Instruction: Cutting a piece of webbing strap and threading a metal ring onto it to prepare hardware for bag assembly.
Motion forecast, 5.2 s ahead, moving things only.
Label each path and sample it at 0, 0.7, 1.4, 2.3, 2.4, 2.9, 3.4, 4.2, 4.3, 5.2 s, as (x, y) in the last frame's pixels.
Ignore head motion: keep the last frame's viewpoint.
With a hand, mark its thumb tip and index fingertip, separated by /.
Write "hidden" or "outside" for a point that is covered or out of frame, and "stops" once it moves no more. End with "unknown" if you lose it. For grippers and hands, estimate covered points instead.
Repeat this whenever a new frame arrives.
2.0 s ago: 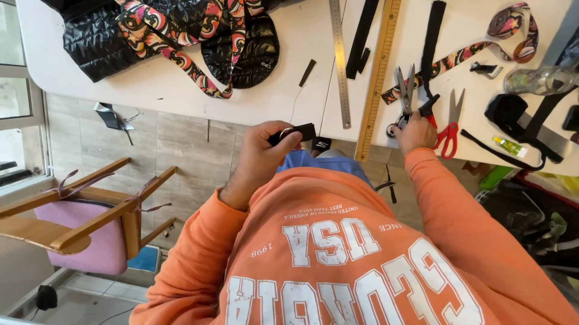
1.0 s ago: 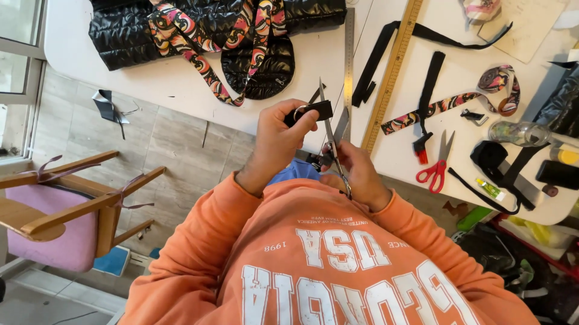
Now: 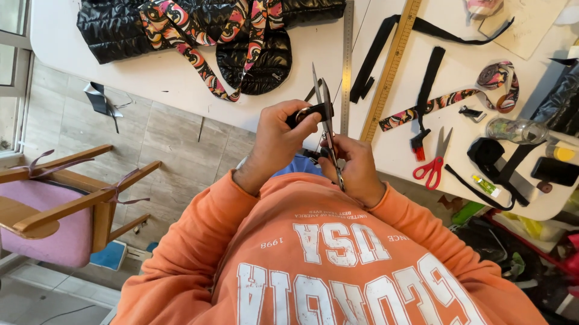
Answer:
large silver tailor's shears: (328, 133) (320, 140) (322, 140) (329, 135) (330, 137) (367, 113) (371, 110) (373, 121) (368, 124) (358, 126)
short black webbing strap: (316, 112) (310, 121) (310, 124) (313, 126) (313, 125) (318, 125) (323, 137) (315, 137) (315, 134) (313, 146)
small metal ring: (302, 114) (299, 122) (298, 125) (304, 124) (304, 124) (307, 124) (306, 127) (306, 133) (304, 129) (292, 139)
left hand: (316, 115)/(317, 119) (314, 120)/(313, 122) (313, 123)/(313, 128) (318, 122)/(317, 127) (317, 122)/(316, 126) (321, 125)/(323, 129) (331, 139)/(331, 139) (317, 138)/(318, 142) (314, 133)/(317, 138) (296, 113)/(306, 113)
right hand: (319, 156)/(322, 146) (311, 163)/(316, 155) (316, 166)/(319, 161) (318, 159)/(323, 156) (319, 158)/(323, 155) (338, 138)/(346, 122) (341, 136)/(351, 118) (341, 144)/(351, 126) (336, 150)/(346, 130) (319, 154)/(338, 135)

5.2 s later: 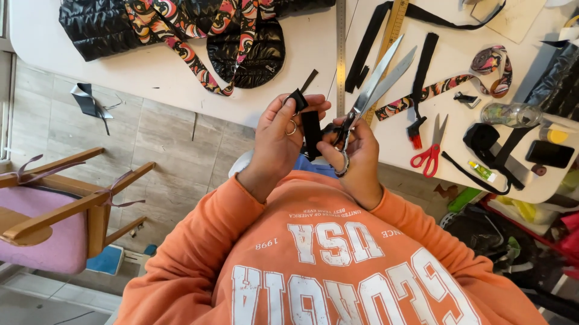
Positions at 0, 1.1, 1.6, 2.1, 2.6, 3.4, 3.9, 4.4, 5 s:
large silver tailor's shears: (356, 112) (367, 109) (393, 98) (389, 97) (367, 107) (356, 114) (382, 97) (387, 97) (396, 97)
short black webbing strap: (311, 134) (319, 131) (352, 111) (349, 108) (336, 130) (340, 130) (343, 121) (342, 117) (347, 127)
short black webbing strap: (297, 100) (317, 111) (310, 124) (309, 122) (302, 118) (313, 126) (311, 119) (321, 120) (318, 122)
small metal ring: (289, 127) hidden hidden (333, 114) (328, 108) (335, 121) (336, 111) (345, 111) (344, 113)
left hand: (292, 100)/(303, 100) (314, 108)/(323, 114) (308, 126)/(318, 116) (324, 118)/(331, 118) (326, 112)/(329, 109) (334, 126)/(338, 115) (335, 115)/(334, 103) (346, 116)/(344, 105) (342, 119)/(340, 112)
right hand: (317, 143)/(335, 122) (322, 134)/(346, 114) (352, 122)/(369, 105) (350, 118)/(368, 100) (339, 140)/(350, 116) (341, 140)/(346, 119) (346, 125)/(360, 102) (347, 116)/(371, 98) (347, 115)/(373, 94)

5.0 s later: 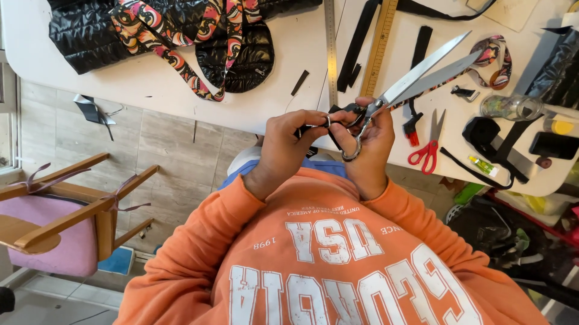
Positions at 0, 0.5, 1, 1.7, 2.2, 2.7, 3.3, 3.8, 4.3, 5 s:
large silver tailor's shears: (380, 103) (370, 109) (352, 103) (380, 111) (383, 114) (384, 113) (392, 104) (381, 107) (371, 109) (369, 104)
short black webbing strap: (332, 135) (334, 136) (333, 146) (335, 158) (330, 150) (325, 141) (333, 137) (325, 140) (320, 144) (318, 140)
short black webbing strap: (302, 131) (299, 132) (299, 138) (301, 141) (298, 132) (290, 128) (301, 144) (297, 138) (293, 144) (294, 146)
small metal ring: (327, 121) (325, 130) (323, 141) (330, 147) (328, 143) (330, 142) (341, 137) (331, 142) (325, 144) hidden
left hand: (326, 127)/(323, 120) (328, 137)/(325, 132) (321, 147)/(318, 142) (325, 148)/(323, 146) (322, 134)/(321, 136) (312, 126)/(311, 128) (326, 140)/(323, 136) (328, 141)/(323, 135) (320, 139)/(315, 134) (321, 145)/(322, 128)
right hand: (331, 123)/(357, 100) (325, 140)/(349, 105) (362, 125)/(334, 112) (333, 152)/(352, 118) (334, 146)/(358, 116) (337, 141)/(359, 113) (343, 135)/(368, 106) (334, 141)/(358, 107) (328, 148)/(348, 113) (329, 139)/(347, 111)

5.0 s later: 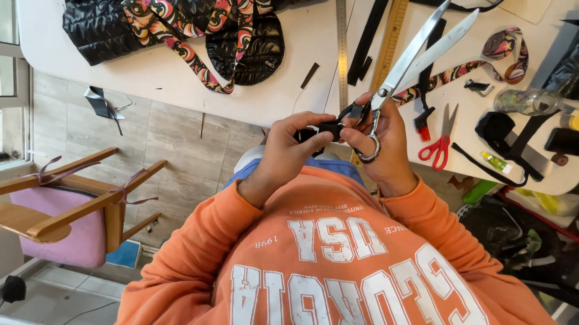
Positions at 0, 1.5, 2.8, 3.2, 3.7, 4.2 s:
large silver tailor's shears: (383, 93) (388, 102) (394, 98) (378, 102) (386, 98) (374, 100)
short black webbing strap: (329, 130) (329, 123) (344, 140) (336, 140) (335, 134) (330, 139)
short black webbing strap: (305, 135) (304, 136) (304, 124) (324, 125) (320, 141) (320, 144)
left hand: (333, 134)/(334, 117) (329, 129)/(324, 133) (291, 121)/(319, 86) (328, 130)/(338, 77) (309, 132)/(330, 115) (324, 139)/(312, 135)
right hand: (341, 128)/(359, 101) (337, 130)/(365, 107) (346, 138)/(368, 107) (328, 136)/(357, 111) (340, 127)/(364, 104) (332, 135)/(353, 107)

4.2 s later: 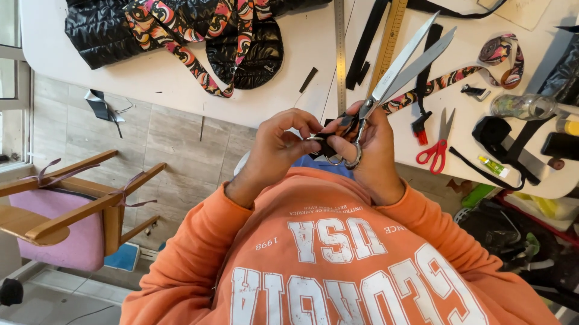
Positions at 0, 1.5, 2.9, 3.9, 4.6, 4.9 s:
large silver tailor's shears: (370, 105) (387, 106) (388, 98) (395, 115) stops
short black webbing strap: (327, 144) (328, 136) (328, 120) (328, 131) (326, 135) (325, 136)
short black webbing strap: (317, 148) (312, 133) (325, 129) (325, 138) stops
small metal ring: (314, 137) (327, 148) (318, 118) (318, 128) (315, 131) (313, 135)
left hand: (321, 143)/(309, 139) (318, 138)/(317, 126) (323, 120)/(324, 107) (321, 128)/(322, 116) (316, 132)/(316, 124) (307, 137)/(315, 141)
right hand: (329, 139)/(350, 112) (335, 128)/(366, 107) (334, 123)/(365, 99) (331, 129)/(371, 112) stops

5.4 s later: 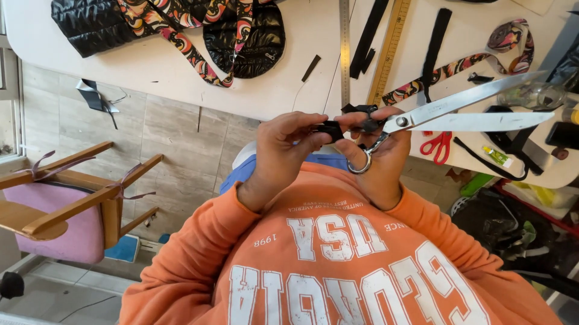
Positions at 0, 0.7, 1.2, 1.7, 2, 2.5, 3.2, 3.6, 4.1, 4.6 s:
large silver tailor's shears: (403, 122) (408, 130) (419, 115) (427, 107) (424, 106) (421, 104) (416, 107) (421, 109) (424, 113) (426, 114)
short black webbing strap: (331, 131) (333, 138) (342, 133) (350, 130) (347, 128) stops
short black webbing strap: (331, 135) (330, 141) (340, 136) (348, 135) (345, 133) stops
small metal ring: hidden hidden (323, 136) (334, 137) (332, 134) (336, 128) (331, 128) stops
left hand: (327, 134)/(323, 117) (329, 138)/(328, 123) (345, 137)/(341, 118) (347, 147)/(349, 112) (343, 142)/(343, 113) (337, 137)/(340, 115) (332, 134)/(324, 136) (333, 136)/(325, 136) (334, 135)/(336, 113) (334, 134)/(337, 114)
right hand: (334, 142)/(376, 119) (339, 157)/(380, 123) (353, 136)/(388, 115) (363, 130)/(396, 108) (359, 128)/(393, 108) (359, 124)/(392, 105) (355, 126)/(388, 106) (357, 125)/(393, 106) (358, 127)/(397, 111) (357, 124)/(397, 110)

